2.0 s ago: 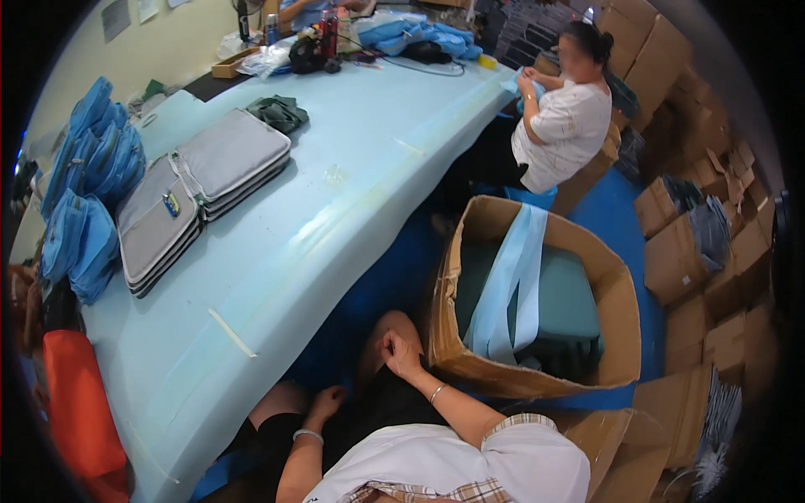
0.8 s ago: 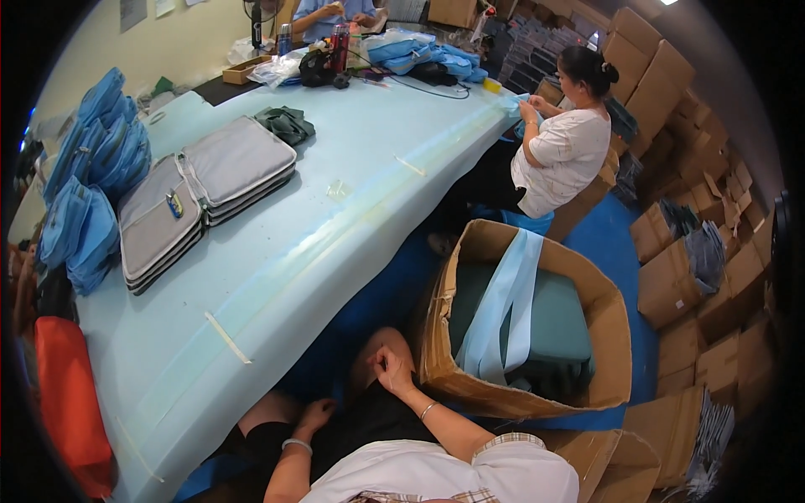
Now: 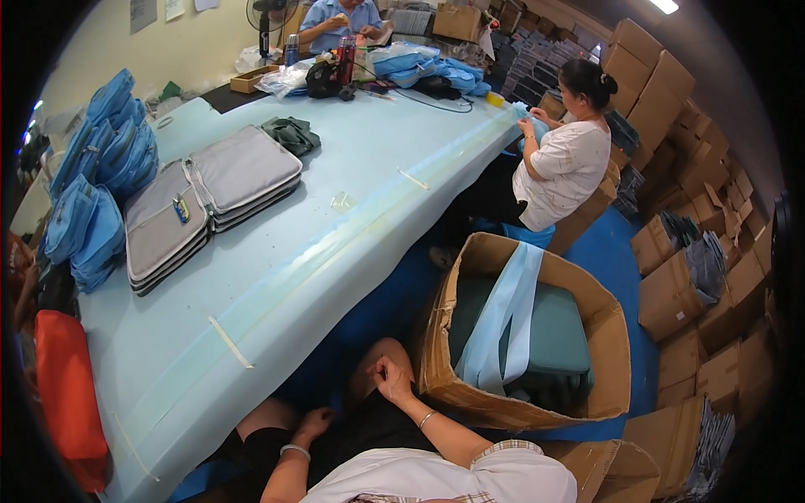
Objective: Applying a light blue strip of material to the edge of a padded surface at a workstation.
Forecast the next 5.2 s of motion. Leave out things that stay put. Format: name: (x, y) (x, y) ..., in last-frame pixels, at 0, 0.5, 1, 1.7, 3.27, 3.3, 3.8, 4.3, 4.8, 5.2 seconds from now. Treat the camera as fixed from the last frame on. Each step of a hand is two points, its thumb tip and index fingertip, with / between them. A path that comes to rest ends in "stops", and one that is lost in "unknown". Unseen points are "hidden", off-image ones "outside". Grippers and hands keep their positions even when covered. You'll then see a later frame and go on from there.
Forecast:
right hand: (376, 370)/(380, 369) (375, 371)/(379, 369) (375, 370)/(379, 369) (377, 370)/(380, 369) (375, 372)/(378, 372) (374, 373)/(377, 373) (385, 362)/(389, 362) (376, 366)/(379, 367) (377, 367)/(383, 370) (459, 233)/(472, 244)

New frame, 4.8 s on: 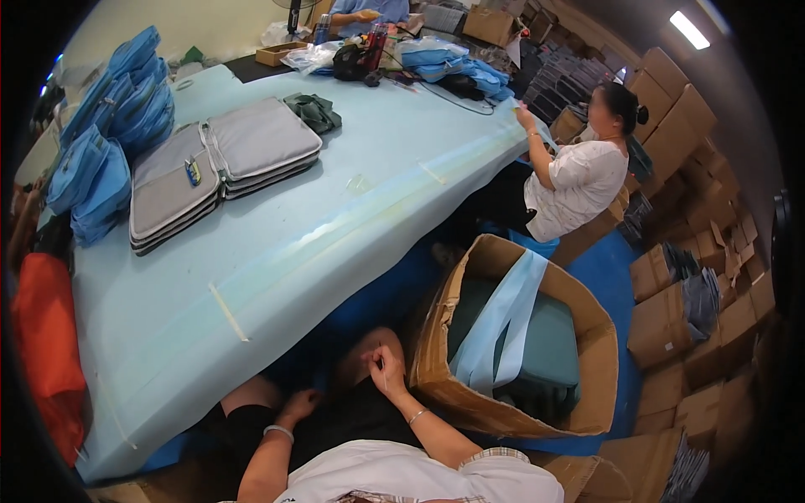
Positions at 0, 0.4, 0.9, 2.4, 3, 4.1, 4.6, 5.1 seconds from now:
long light blue fabric strip: (541, 128) (541, 128) (541, 128) (501, 116) (387, 279) (301, 401) (263, 425) (213, 424)
thin pen refill with blue tip: hidden (487, 269) (489, 182) (459, 177) (338, 320) (284, 358) (277, 380) (344, 315)
left hand: (320, 397)/(320, 394) (327, 395)/(328, 390) (338, 393)/(341, 386) (351, 380)/(355, 374) (295, 290)/(331, 281) (133, 400)/(137, 392) (122, 411)/(123, 403) (149, 408)/(145, 406)
right hand: (370, 355)/(375, 358) (472, 230)/(484, 243) (489, 170)/(498, 146) (461, 158)/(454, 149) (321, 309)/(326, 307) (264, 380)/(270, 350) (249, 368)/(250, 366) (320, 300)/(323, 299)

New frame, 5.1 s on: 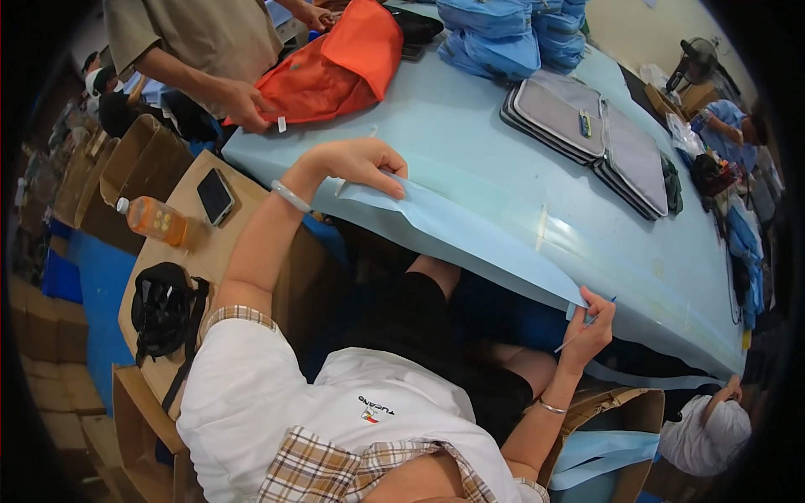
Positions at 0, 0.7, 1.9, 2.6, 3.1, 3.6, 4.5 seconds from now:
long light blue fabric strip: (560, 289) (571, 309) (536, 351) (533, 346) (495, 355) (508, 343) (563, 335)
thin pen refill with blue tip: (585, 327) (582, 349) (566, 378) (494, 330) (517, 322) (527, 345) (590, 358)
left hand: (402, 197)/(392, 191) (409, 205)/(408, 211) (387, 212)/(384, 219) (342, 215)/(341, 220) (348, 211)/(344, 217) (358, 242)/(360, 232) (399, 225)/(403, 221)
right hand: (584, 300)/(590, 303) (587, 330)/(591, 340) (549, 366)/(567, 354) (467, 309)/(488, 307) (473, 319)/(500, 315) (497, 334)/(523, 335) (568, 348)/(581, 358)

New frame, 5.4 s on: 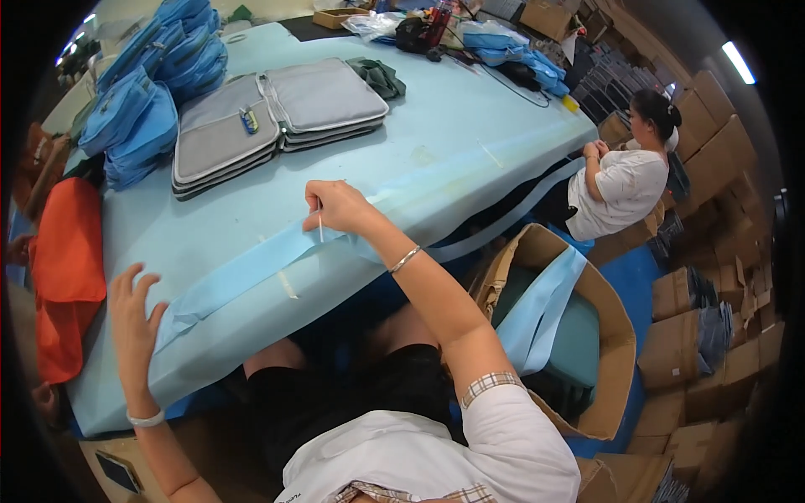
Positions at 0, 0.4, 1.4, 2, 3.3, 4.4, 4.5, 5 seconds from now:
long light blue fabric strip: (355, 243) (340, 238) (407, 218) (391, 160) (305, 230) (294, 236) (299, 236) (321, 227)
thin pen refill with blue tip: (321, 220) (324, 215) (477, 207) (471, 118) (375, 230) (410, 195) (415, 196) (394, 208)
left hand: (153, 302)/(147, 279) (278, 233)/(273, 225) (78, 254)/(85, 239) (105, 284)/(110, 287) (168, 316)/(166, 315) (131, 347)/(116, 337) stops
right hand: (307, 227)/(318, 206) (298, 225)/(319, 202) (440, 220)/(462, 197) (439, 126)/(458, 110) (355, 218)/(346, 208) (395, 192)/(400, 188) (400, 191)/(406, 189) (383, 200)/(377, 191)

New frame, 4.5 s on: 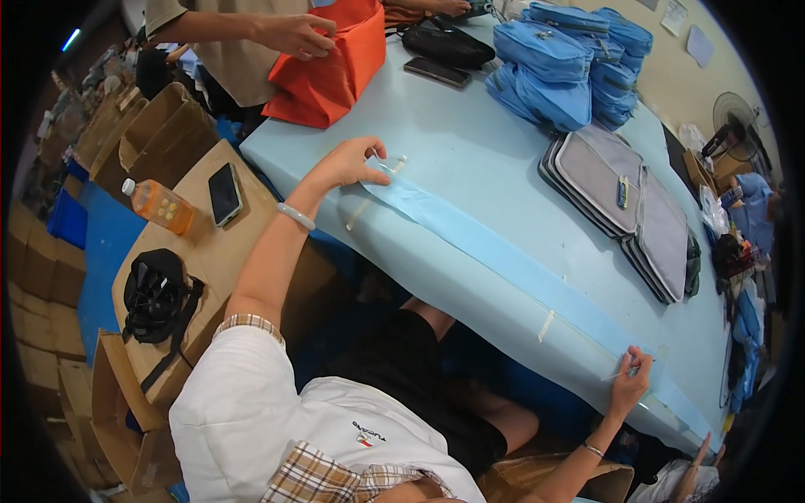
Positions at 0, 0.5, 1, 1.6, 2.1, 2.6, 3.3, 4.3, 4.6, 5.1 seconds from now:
long light blue fabric strip: (579, 307) (596, 322) (601, 324) (610, 341) (609, 338) (609, 341) (602, 328) (583, 314) (608, 337) (606, 337)
thin pen refill with blue tip: (631, 370) (622, 363) (566, 345) (557, 340) (554, 340) (559, 345) (566, 348) (568, 344) (560, 340) (556, 337)
left hand: (385, 182)/(380, 158) (384, 180)/(377, 161) (370, 169)/(367, 153) (353, 158)/(354, 148) (351, 157)/(350, 149) (354, 160)/(353, 149) (368, 162)/(363, 151) (364, 165)/(360, 153) (347, 155)/(345, 145) (346, 151)/(344, 144)
right hand: (630, 355)/(634, 359) (623, 350)/(629, 341) (564, 328)/(573, 309) (557, 321)/(567, 319) (553, 324)/(561, 327) (559, 327)/(568, 311) (566, 327)/(572, 313) (565, 328)/(570, 314) (561, 321)/(567, 309) (557, 320)/(563, 317)

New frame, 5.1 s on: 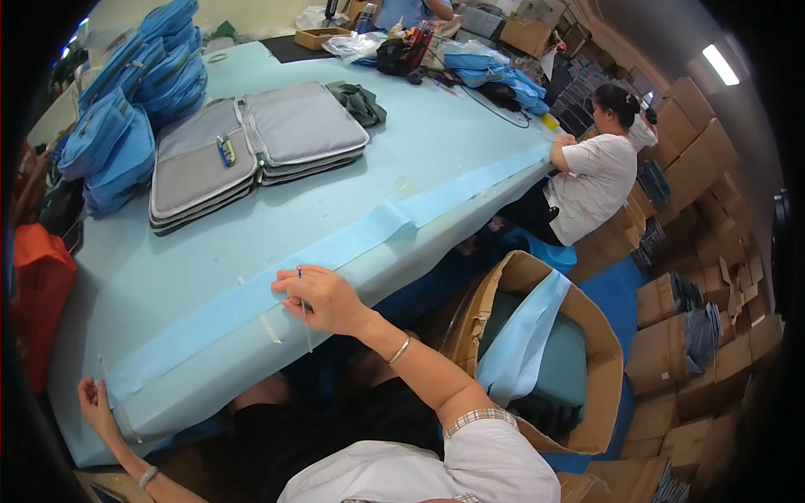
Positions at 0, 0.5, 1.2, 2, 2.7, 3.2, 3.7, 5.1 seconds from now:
long light blue fabric strip: (352, 239) (353, 240) (343, 243) (346, 237) (335, 245) (281, 275) (264, 292) (271, 289)
thin pen refill with blue tip: (304, 309) (307, 309) (308, 305) (302, 307) (304, 303) (320, 301) (327, 292) (326, 292)
left hand: (96, 381)/(90, 378) (98, 380)/(91, 376) (101, 379)/(94, 377) (95, 375)/(90, 373) (100, 380)/(94, 377) (96, 382)/(93, 379) (178, 401)/(175, 399) (185, 447)/(182, 446)
right hand: (290, 299)/(287, 294) (292, 296)/(289, 290) (294, 294)/(288, 290) (290, 295)/(285, 288) (291, 292)/(280, 283) (300, 290)/(287, 283) (308, 282)/(296, 278) (307, 284)/(292, 274)

